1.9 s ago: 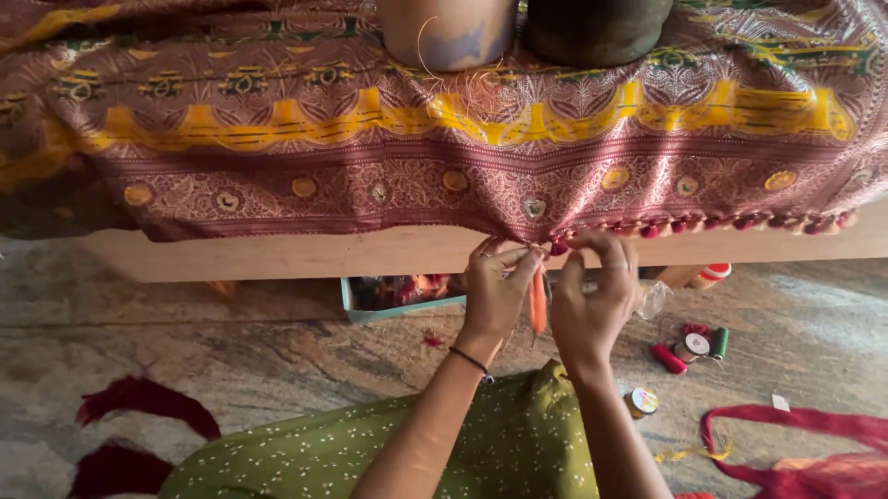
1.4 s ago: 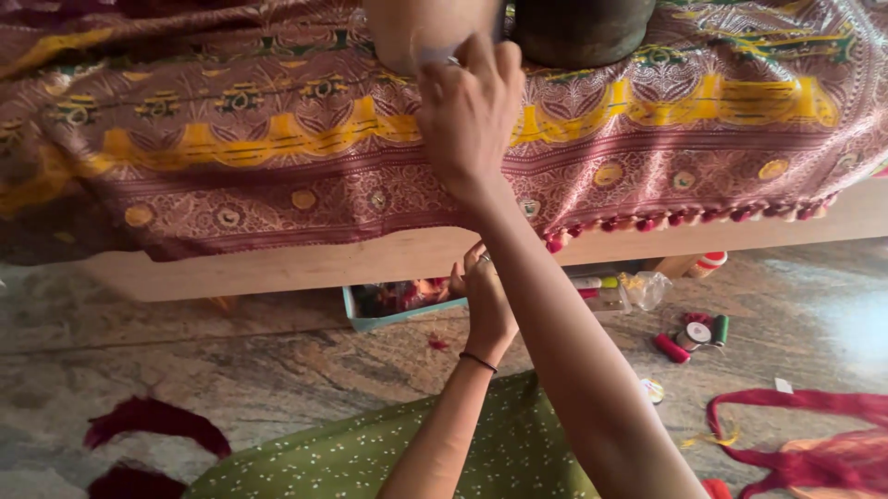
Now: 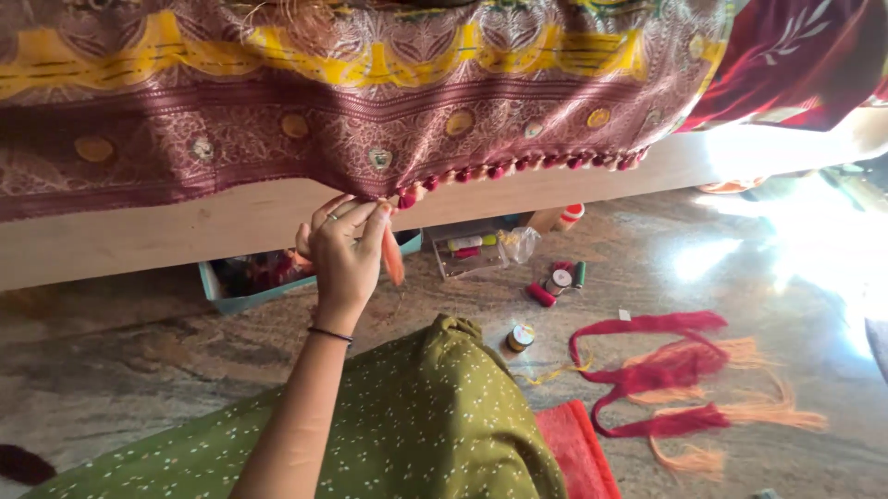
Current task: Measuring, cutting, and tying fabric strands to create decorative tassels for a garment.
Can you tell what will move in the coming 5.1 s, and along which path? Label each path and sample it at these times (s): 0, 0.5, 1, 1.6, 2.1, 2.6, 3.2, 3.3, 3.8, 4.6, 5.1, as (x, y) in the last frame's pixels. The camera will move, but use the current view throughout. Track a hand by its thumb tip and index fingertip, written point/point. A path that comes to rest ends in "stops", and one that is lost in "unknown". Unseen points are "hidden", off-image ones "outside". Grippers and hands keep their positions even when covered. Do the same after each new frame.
peach thread bundle: (391, 255) (396, 255) (399, 254) (391, 254) (398, 256) (402, 257) (406, 258) (404, 263) (397, 266) (381, 260) (373, 261)
thin gold tying thread: hidden hidden outside (671, 416) hidden hidden (411, 201) (405, 201) (406, 205) (391, 217) (405, 221)
left hand: (387, 210)/(387, 210) (389, 203)/(390, 207) (390, 204)/(393, 206) (379, 206)/(384, 205) (389, 208)/(390, 207) (406, 204)/(406, 198) (399, 208)/(413, 219) (395, 211)/(412, 217) (393, 224)/(404, 227) (373, 222)/(379, 222) (380, 229)/(377, 223)

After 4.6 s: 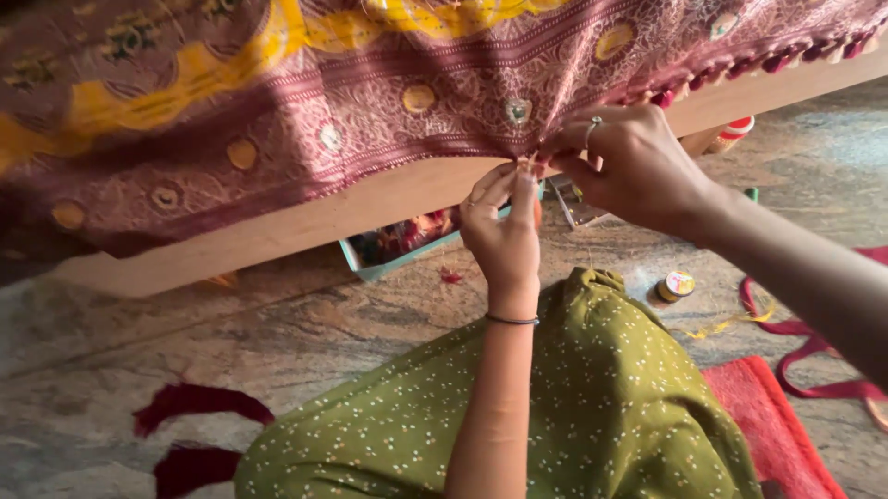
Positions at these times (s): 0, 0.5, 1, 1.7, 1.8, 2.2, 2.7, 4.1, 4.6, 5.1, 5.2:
peach thread bundle: (537, 208) (530, 209) (523, 210) (537, 210) (535, 211) (525, 211) (513, 211) (506, 191) (519, 195) stops
thin gold tying thread: (534, 162) (553, 166) (548, 164) (540, 162) (546, 167) (553, 158) hidden hidden (517, 146) (513, 157) (501, 147)
left hand: (528, 168)/(532, 168) (536, 174)/(530, 169) (532, 173)/(529, 169) (524, 167)/(529, 163) (524, 172)/(523, 165) (529, 167)/(530, 160) (524, 178)/(522, 170) (530, 163)/(512, 157) (511, 162)/(514, 168) stops
right hand: (554, 153)/(543, 148) (582, 167)/(575, 166) (490, 159)/(532, 140) (561, 166)/(555, 158) (579, 165)/(571, 160) (617, 170)/(599, 158) (480, 148)/(506, 139) (517, 161)/(508, 167) (540, 132)/(537, 129) (531, 164)/(537, 137) (535, 161)/(541, 141)

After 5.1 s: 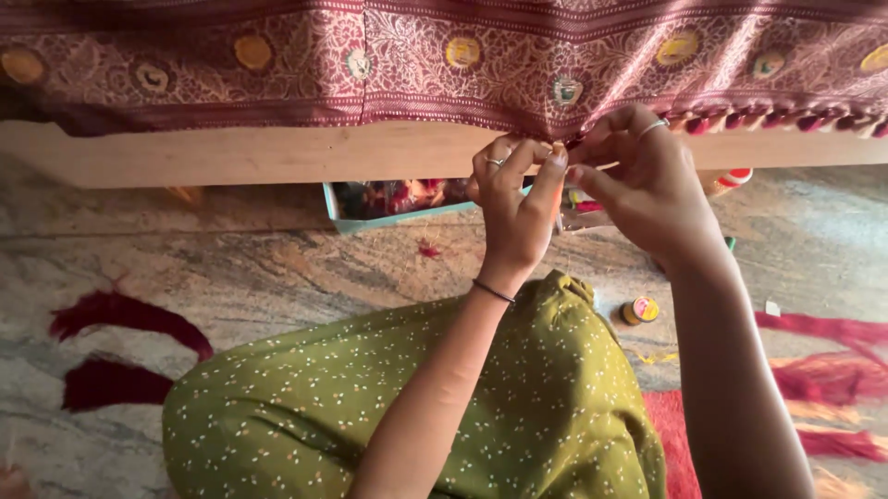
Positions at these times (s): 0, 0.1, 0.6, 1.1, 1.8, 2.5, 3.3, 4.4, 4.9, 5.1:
peach thread bundle: (559, 194) (558, 194) (556, 154) (563, 158) (551, 202) (568, 206) (577, 203) stops
thin gold tying thread: (566, 152) (556, 139) (570, 148) (534, 136) (573, 144) (577, 109) (571, 146) (572, 126) (608, 142) (599, 142)
left hand: (562, 158)/(559, 166) (562, 158)/(560, 164) (564, 161)/(562, 164) (567, 161)/(560, 171) (557, 142)/(556, 141) (589, 148)/(577, 146) (561, 137)/(551, 148) (607, 144)/(592, 135) (596, 148)/(591, 151) (583, 136)/(572, 153)
right hand: (586, 165)/(602, 138) (589, 163)/(602, 143) (587, 154)/(590, 162) (589, 156)/(579, 157) (603, 152)/(592, 150) (593, 156)/(594, 138) (611, 155)/(611, 153) (617, 136)/(620, 128) (630, 157)/(633, 157) (659, 143)/(657, 140)

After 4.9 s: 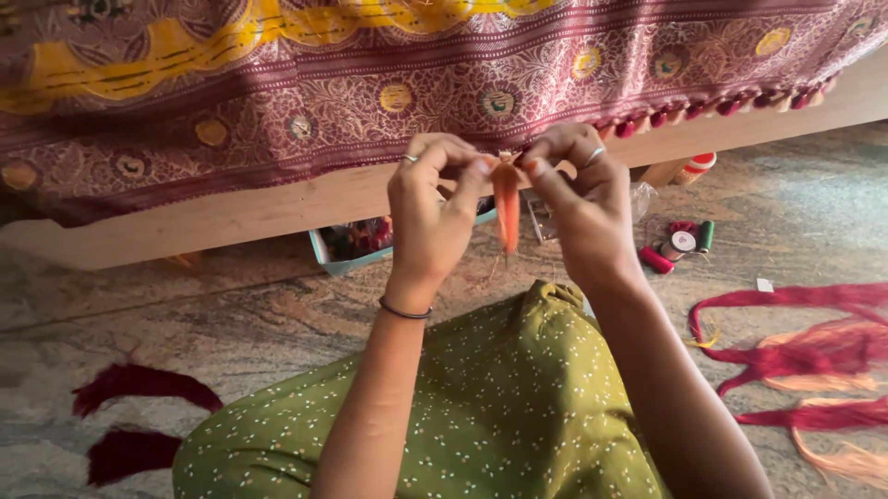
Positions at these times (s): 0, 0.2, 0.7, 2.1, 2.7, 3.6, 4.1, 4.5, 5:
peach thread bundle: (506, 208) (506, 208) (506, 208) (506, 208) (509, 224) (512, 233) (496, 195) (506, 254) (509, 236)
black-handled scissors: hidden hidden hidden hidden (623, 362) (614, 297) (656, 273) (674, 228) (657, 217)
thin gold tying thread: (502, 157) (494, 158) (518, 146) (498, 172) (495, 177) (496, 178) hidden hidden hidden
left hand: (491, 164)/(490, 167) (479, 155)/(476, 171) (512, 137)/(525, 159) (494, 176)/(494, 182) (477, 181)/(487, 184) (483, 183)/(489, 187) (487, 161)/(500, 178) (502, 192)/(515, 189) (509, 198)/(528, 201)
right hand: (525, 167)/(529, 166) (545, 150)/(544, 148) (541, 145)/(538, 145) unknown

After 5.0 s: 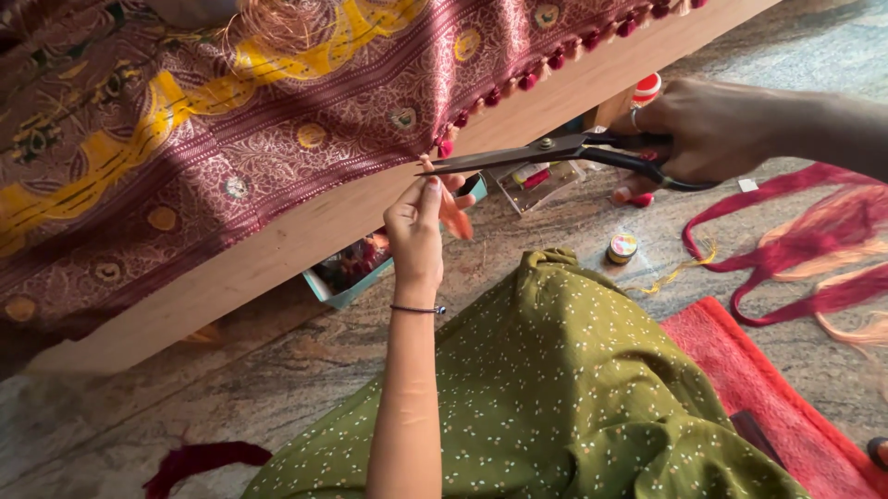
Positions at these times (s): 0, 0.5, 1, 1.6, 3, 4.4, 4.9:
peach thread bundle: (454, 213) (454, 216) (459, 234) (441, 248) (510, 412) (503, 407) (503, 407)
black-handled scissors: (566, 148) (556, 145) (560, 148) (659, 414) hidden hidden hidden
maroon and yellow patterned saree: (305, 103) (305, 103) (305, 103) (305, 103) (305, 103) (316, 119) (318, 110)
left hand: (432, 179)/(453, 175) (436, 182)/(452, 177) (434, 181)/(452, 180) (411, 206)/(424, 199) (397, 236)/(381, 223) (432, 148)/(439, 148) (430, 147)/(429, 154)
right hand: (622, 201)/(642, 164) (621, 179)/(616, 136) (634, 178)/(637, 145) (718, 438)/(701, 431) (550, 444)/(548, 443) (617, 25)/(602, 31) (618, 27)/(603, 30)

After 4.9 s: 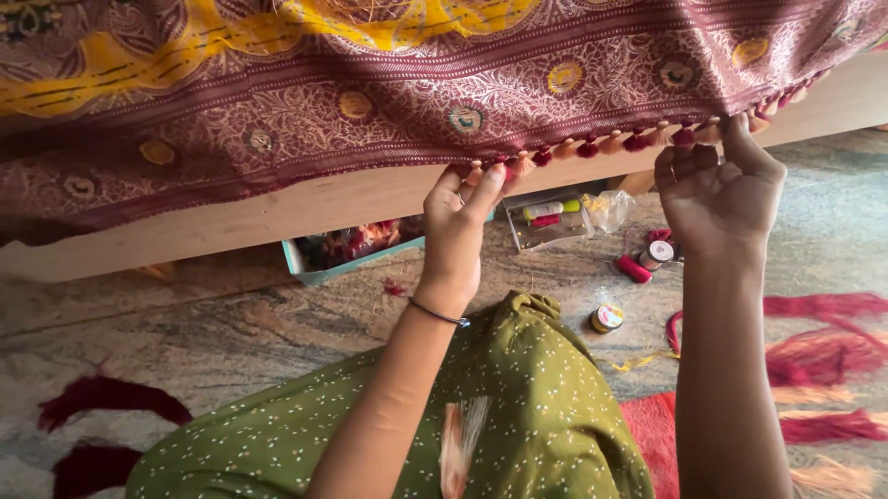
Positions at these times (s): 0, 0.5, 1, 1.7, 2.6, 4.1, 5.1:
peach thread bundle: (459, 444) (459, 444) (459, 444) (459, 444) (435, 461) (448, 445) (297, 498)
left hand: (499, 170)/(494, 176) (441, 170)/(490, 160) (466, 330)/(472, 318) (356, 445)/(323, 461) (340, 481)/(316, 475) (362, 451)/(342, 442) outside/(135, 476)
right hand: (741, 118)/(723, 115) (747, 114)/(729, 108) (556, 326)/(551, 326) outside outside (538, 482)/(541, 478) outside

